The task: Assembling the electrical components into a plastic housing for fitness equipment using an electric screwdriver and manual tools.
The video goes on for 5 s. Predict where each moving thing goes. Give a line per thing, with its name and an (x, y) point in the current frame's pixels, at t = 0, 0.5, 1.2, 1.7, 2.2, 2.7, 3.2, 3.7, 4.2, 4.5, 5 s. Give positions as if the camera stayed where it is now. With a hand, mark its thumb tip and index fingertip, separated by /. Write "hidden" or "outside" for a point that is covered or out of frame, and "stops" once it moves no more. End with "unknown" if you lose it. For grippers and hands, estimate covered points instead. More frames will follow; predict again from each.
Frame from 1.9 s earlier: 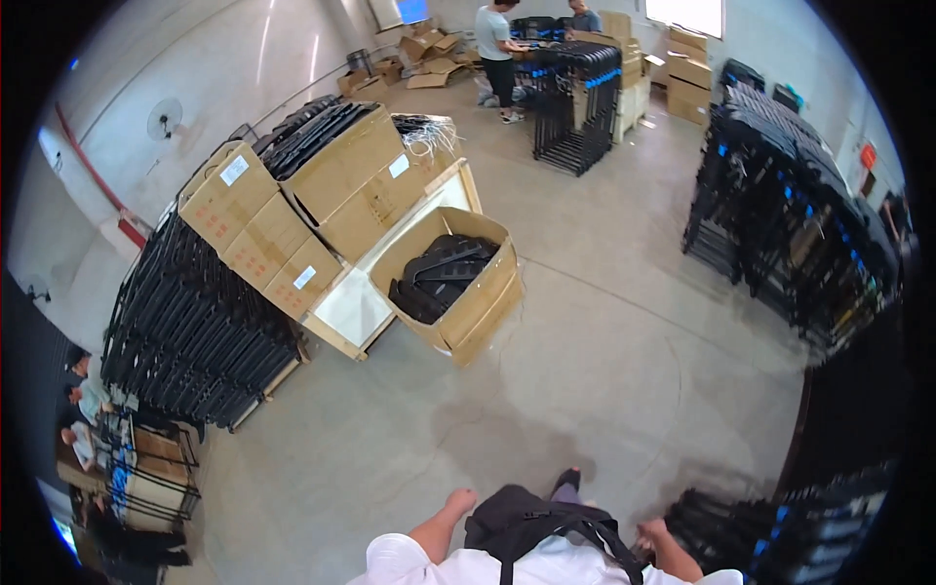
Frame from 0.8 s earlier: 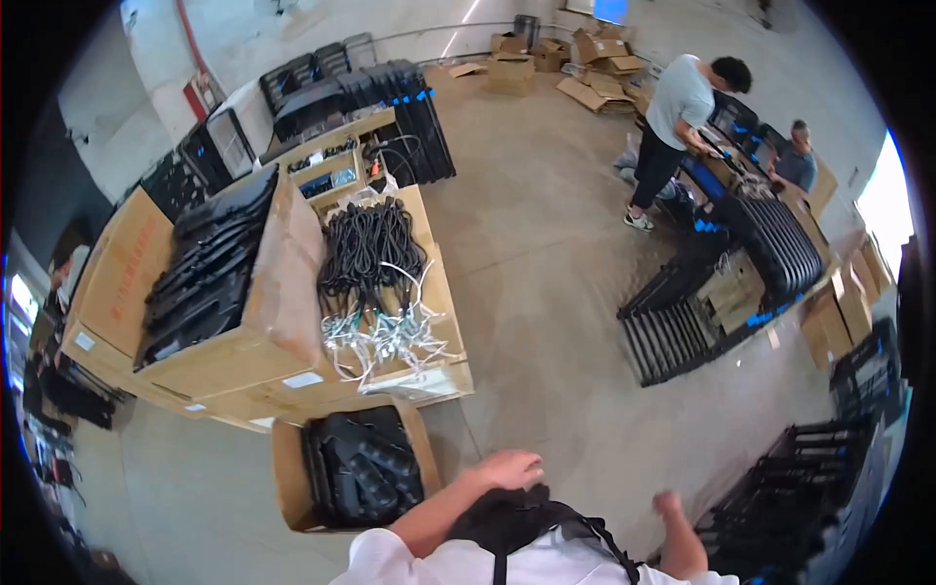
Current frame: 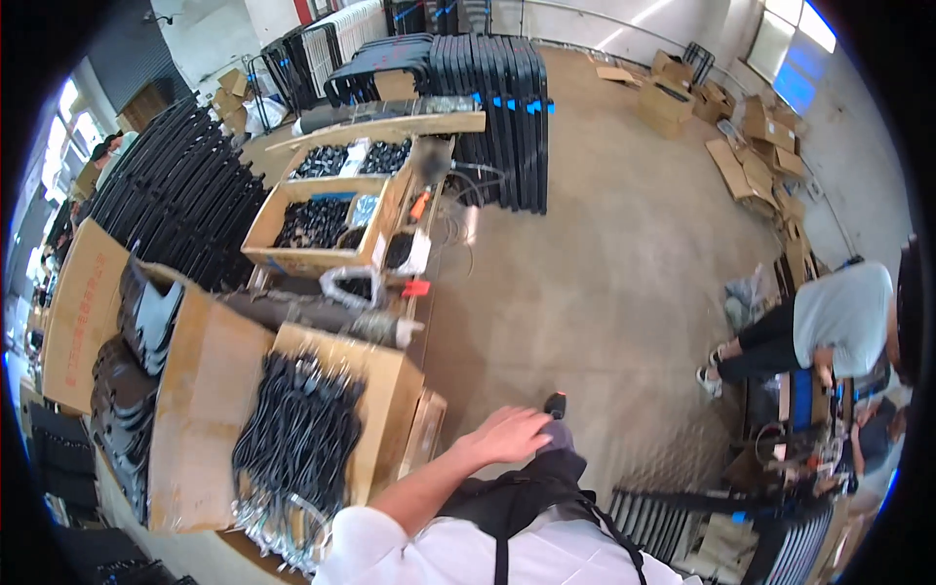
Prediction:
black metal frame with blue clips: (543, 132) (543, 132) (539, 106) (583, 107) (558, 126) (394, 151) (384, 211) (385, 261) (385, 201) stops
black pneumatic drill with air hose: hidden (437, 171) (437, 171) (437, 171) (437, 171) (437, 171) (437, 171) (431, 174) (475, 139) (471, 73) (461, 69)
left hand: (546, 440)/(547, 420) (520, 272)/(509, 267) (531, 118)/(526, 119) (578, 87)/(573, 94) (561, 92)/(560, 100) (353, 258)/(358, 264) (371, 365)/(371, 374) (357, 379)/(343, 397) (393, 145)/(393, 148) (451, 67)/(454, 71) (461, 70)/(462, 72)
right hand: (607, 529)/(604, 528) (640, 242)/(639, 250) (536, 75)/(544, 83) (589, 111)/(579, 117) (577, 175)/(562, 178) (545, 66)/(549, 71) (455, 98)/(455, 100) (439, 180)/(442, 174) (486, 146)/(487, 145) (481, 83)/(485, 85) (468, 80)/(475, 83)

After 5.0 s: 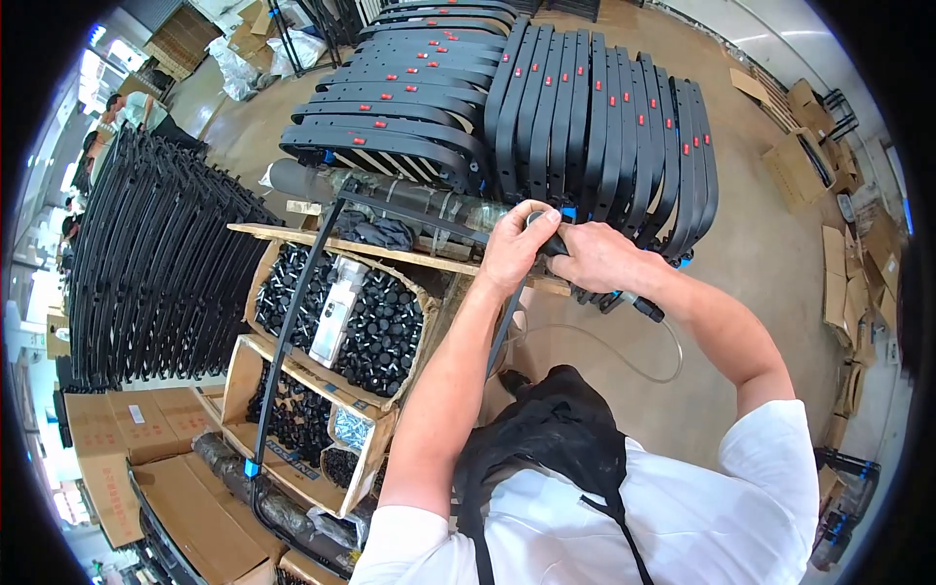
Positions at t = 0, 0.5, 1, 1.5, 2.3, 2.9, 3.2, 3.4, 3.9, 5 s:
black pneumatic drill with air hose: (551, 240) (556, 247) (559, 255) (556, 250) (296, 170) (304, 169) (308, 167) (303, 179) (227, 343) (228, 363)
left hand: (554, 216)/(556, 217) (562, 225)/(561, 229) (563, 234)/(563, 235) (564, 220)/(566, 223) (293, 144)/(304, 147) (299, 147)/(312, 150) (301, 144)/(313, 146) (293, 148)/(303, 151) (220, 319)/(229, 317) (214, 339)/(226, 334)
right hand: (560, 263)/(575, 256) (567, 271)/(573, 245) (565, 283)/(576, 274) (570, 276)/(574, 271) (313, 181)/(329, 181) (324, 184)/(340, 183) (327, 181)/(333, 181) (323, 183)/(329, 182) (249, 348)/(267, 338) (252, 366)/(261, 360)

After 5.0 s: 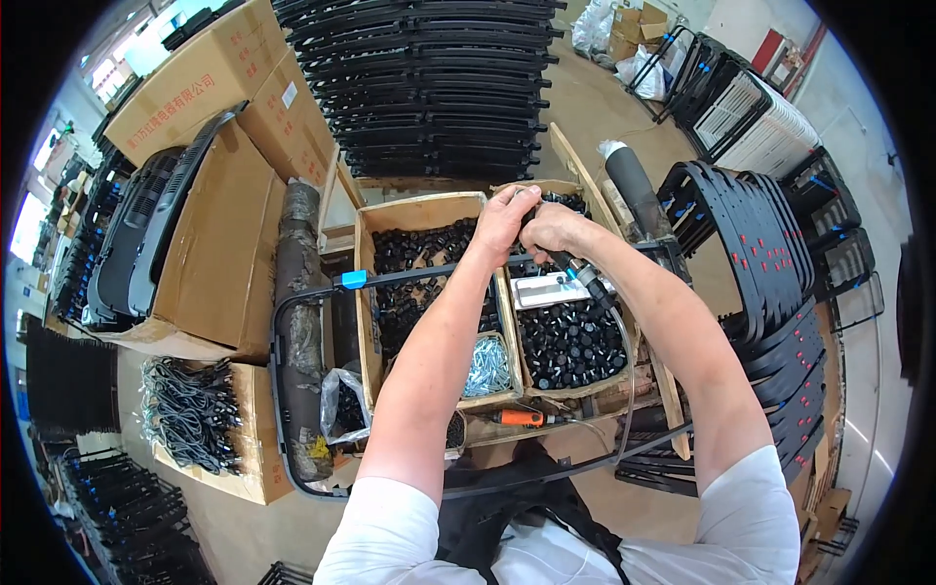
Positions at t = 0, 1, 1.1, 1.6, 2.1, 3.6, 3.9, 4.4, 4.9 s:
black pneumatic drill with air hose: (529, 219) (576, 485) (576, 483) (572, 485) (579, 478) (578, 486) (565, 486) (386, 380) (376, 364)
left hand: (533, 187)/(539, 198) (582, 479)/(588, 472) (582, 477)/(588, 470) (577, 479)/(582, 473) (579, 475)/(583, 467) (584, 491)/(586, 483) (570, 486)/(565, 483) (371, 349)/(372, 362) (364, 333)/(364, 348)
right hand: (522, 243)/(533, 252) (572, 508)/(590, 501) (572, 505)/(590, 498) (573, 507)/(587, 492) (577, 503)/(587, 487) (575, 505)/(581, 486) (552, 511)/(564, 474) (397, 400)/(381, 359) (386, 382)/(376, 341)

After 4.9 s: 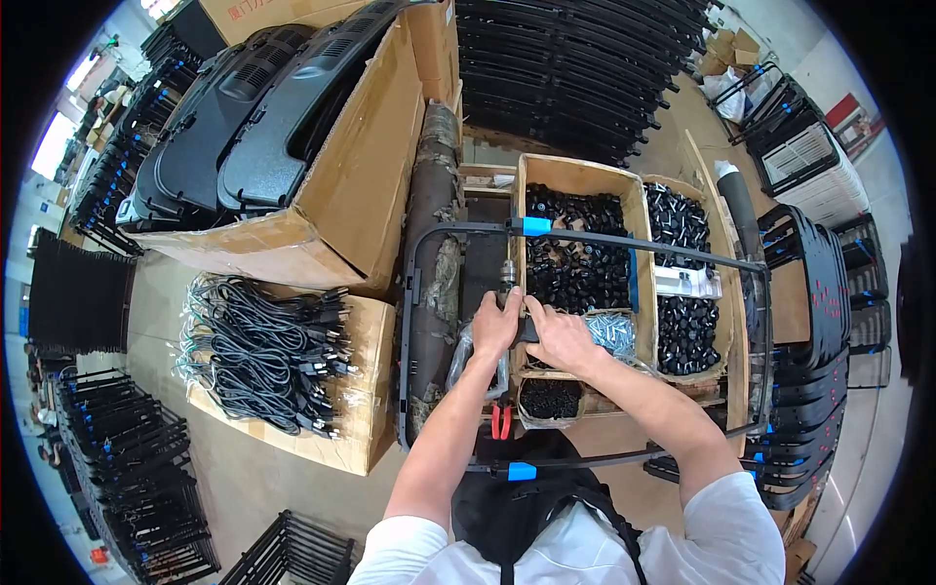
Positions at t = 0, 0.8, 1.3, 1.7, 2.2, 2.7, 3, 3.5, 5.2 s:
black pneumatic drill with air hose: (521, 323) (521, 313) (515, 313) (513, 316) (532, 322) (536, 321) (535, 317) (536, 312) (500, 508)
right hand: (531, 345)/(532, 300) (520, 341)/(529, 287) (518, 338)/(524, 310) (519, 343)/(524, 316) (539, 347)/(550, 315) (545, 346)/(554, 311) (540, 343)/(549, 305) (540, 337)/(549, 293) (517, 540)/(516, 511)

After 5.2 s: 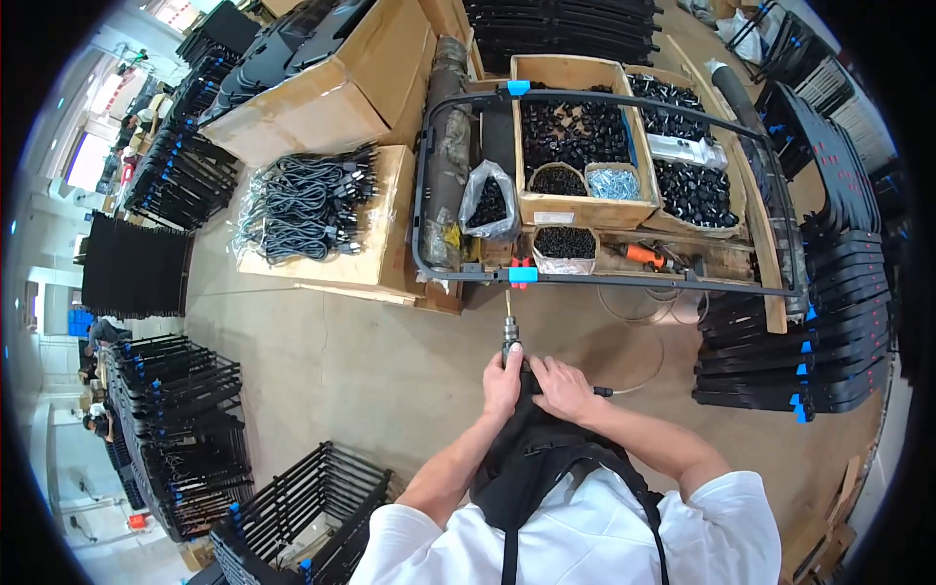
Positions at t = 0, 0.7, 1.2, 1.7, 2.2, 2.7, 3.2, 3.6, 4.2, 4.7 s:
black pneumatic drill with air hose: (518, 355) (505, 354) (506, 348) (505, 341) (503, 345) (522, 355) (526, 353) (526, 351) (527, 346) (524, 342)
left hand: (514, 346)/(520, 357) (507, 327)/(509, 344) (513, 323)/(509, 334) (513, 319)/(507, 328) (511, 326)/(509, 334) (526, 332)/(525, 346) (526, 326)/(523, 336) stops
right hand: (537, 400)/(533, 357) (520, 382)/(528, 344) (523, 377)/(531, 335) (519, 374)/(523, 344) (520, 380)/(522, 354) (540, 386)/(540, 350) (543, 381)/(548, 341) (541, 381)/(546, 337) (540, 379)/(550, 328) (543, 372)/(541, 347)

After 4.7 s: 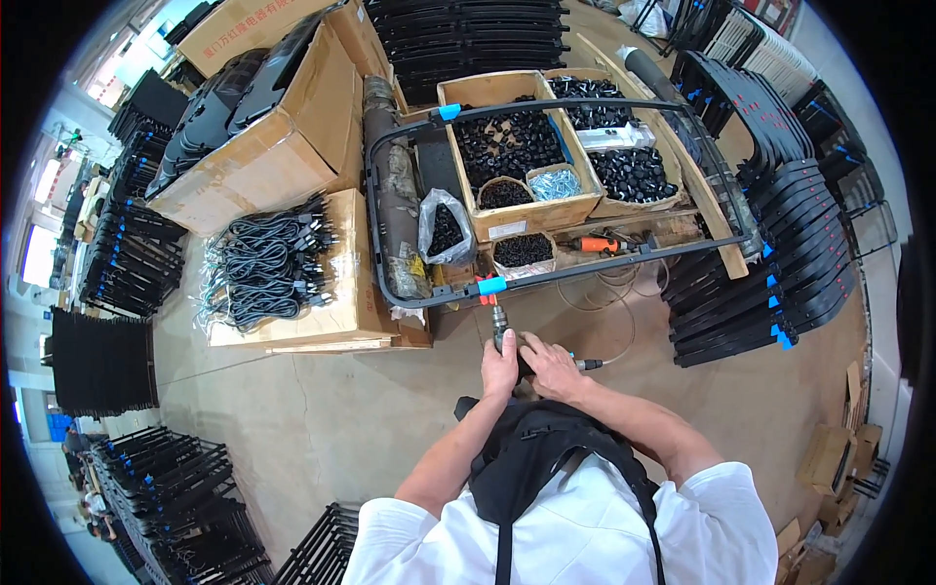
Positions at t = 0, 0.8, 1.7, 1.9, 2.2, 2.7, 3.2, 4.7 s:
black pneumatic drill with air hose: (512, 350) (514, 360) (693, 232) stops
black round threaded knob: hidden hidden hidden (630, 164) (669, 107) stops
black round threaded knob: hidden hidden hidden hidden (651, 168) (686, 178) (754, 237) (746, 257)
left hand: (508, 331)/(505, 344) (508, 354)/(507, 362) (619, 203)/(611, 194) (632, 164)/(629, 163) (667, 107)/(664, 104) (671, 107)/(673, 103) (671, 104)/(675, 100) (677, 109)/(676, 107)
right hand: (533, 375)/(526, 352) (538, 395)/(527, 369) (676, 265)/(679, 246) (694, 291)/(691, 289) (652, 179)/(651, 176) (694, 189)/(687, 181) (754, 244)/(756, 233) (739, 254)/(752, 262)

